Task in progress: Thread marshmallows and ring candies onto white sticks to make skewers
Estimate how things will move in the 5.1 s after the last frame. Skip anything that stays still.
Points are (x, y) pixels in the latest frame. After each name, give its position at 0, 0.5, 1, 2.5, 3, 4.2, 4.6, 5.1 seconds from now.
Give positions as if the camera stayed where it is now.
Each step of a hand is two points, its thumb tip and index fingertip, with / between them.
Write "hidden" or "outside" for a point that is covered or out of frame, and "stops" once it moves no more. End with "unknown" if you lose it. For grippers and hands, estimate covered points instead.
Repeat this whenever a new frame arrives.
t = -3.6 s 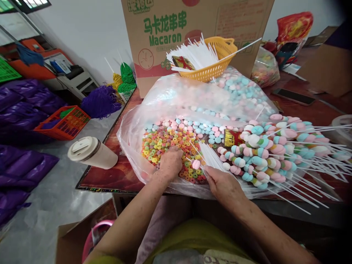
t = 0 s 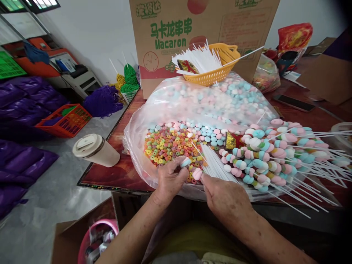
white stick threaded with marshmallows and ring candies: (197, 175) (192, 174) (197, 172) (201, 160) (199, 169) (196, 165) (190, 171) (193, 163)
blue and white marshmallow: (186, 162) (186, 169) (191, 166) (194, 153) (191, 162) (188, 161) (185, 164) (188, 158)
left hand: (187, 169)/(188, 159) (185, 172)/(187, 165) (190, 174)/(194, 162) (183, 147)/(182, 147) (183, 158)/(185, 157) (182, 161)/(183, 158) (181, 161)/(184, 157) (181, 157)/(183, 147)
right hand: (209, 186)/(203, 184) (201, 181)/(196, 182) (204, 182)/(199, 182) (206, 165)/(209, 174) (206, 176)/(206, 181) (203, 174)/(199, 175) (197, 178)/(193, 180) (198, 169)/(195, 174)

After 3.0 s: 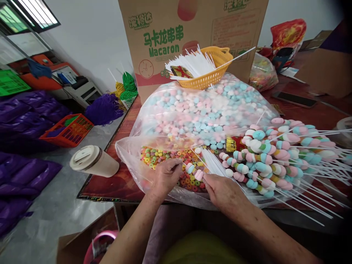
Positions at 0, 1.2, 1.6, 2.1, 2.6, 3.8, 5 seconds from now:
white stick threaded with marshmallows and ring candies: (199, 175) (195, 171) (190, 178) (192, 169) (196, 168) (198, 179) (195, 171)
left hand: (181, 165)/(183, 164) (181, 168)/(181, 164) (180, 168)/(183, 163) (179, 163)/(181, 153) (179, 158)/(182, 156) (183, 165)/(182, 164) (188, 157)/(191, 162)
right hand: (206, 182)/(206, 188) (203, 180)/(200, 182) (197, 185)/(194, 187) (198, 175)/(196, 180) (204, 175)/(203, 180) (208, 190)/(206, 194) (200, 177)/(197, 182)

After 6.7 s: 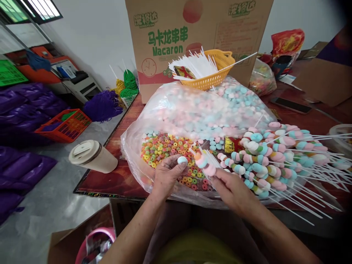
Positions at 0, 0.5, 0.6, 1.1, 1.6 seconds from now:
white stick threaded with marshmallows and ring candies: (208, 169) (204, 181) (204, 181) (201, 180) (199, 181)
blue and white marshmallow: (201, 161) (197, 175) (197, 175) (193, 174) (192, 174)
left hand: (187, 164)/(182, 158) (187, 170)/(182, 162) (186, 169)/(181, 162) (182, 166)/(178, 160) (183, 172)/(182, 162)
right hand: (205, 176)/(211, 185) (208, 187)/(209, 196) (209, 187)/(211, 198) (210, 188)/(209, 198) (212, 195)/(205, 195)

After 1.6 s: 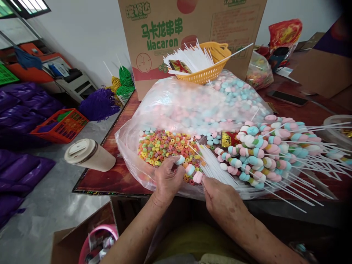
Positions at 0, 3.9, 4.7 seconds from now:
round plastic tub of gold twist ties: (339, 131) (188, 164) (184, 157)
clear printed candy wrapper: hidden (189, 166) (180, 160)
left hand: (181, 167)/(179, 158) (160, 171)/(161, 164) (173, 159)/(172, 153)

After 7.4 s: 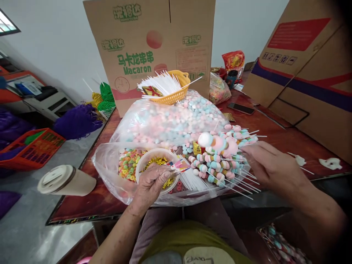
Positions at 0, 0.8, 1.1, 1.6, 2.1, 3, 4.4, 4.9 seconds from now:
clear printed candy wrapper: (177, 167) (181, 177) (189, 180) (190, 184) (192, 191) (198, 196) (189, 196) (184, 185)
finished marshmallow and ring candy skewer: (219, 144) (217, 175) (221, 170) (216, 185) (208, 188) (206, 190) (203, 191) (195, 184)
left hand: (168, 176)/(174, 173) (173, 181)/(174, 192) (179, 184)/(180, 192) (178, 183)/(180, 191) (202, 213)/(193, 199) (208, 223)/(198, 199) (187, 229)/(181, 207) (183, 190)/(176, 177)
right hand: (242, 155)/(235, 152) (256, 187)/(242, 181) (265, 186)/(247, 181) (261, 193)/(243, 190) (240, 185)/(232, 186) (235, 188)/(227, 186) (236, 190)/(227, 189) (227, 189)/(219, 189)

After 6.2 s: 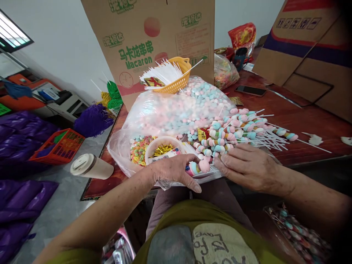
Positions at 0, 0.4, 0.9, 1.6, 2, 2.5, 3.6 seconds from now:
clear printed candy wrapper: (190, 169) (192, 167) (192, 173) (184, 162) (181, 167) (184, 167) (193, 173)
left hand: (201, 194)/(201, 166) (195, 186)/(196, 162) (199, 189)/(192, 180) (176, 163)/(172, 159) (188, 184)/(188, 172) (192, 185)/(188, 169) (197, 189)/(194, 177)
right hand: (224, 168)/(218, 168) (217, 169)/(212, 170) (210, 174)/(209, 174) (226, 160)/(221, 164) (223, 165)/(216, 166) (219, 159)/(214, 161) (212, 171)/(208, 173)

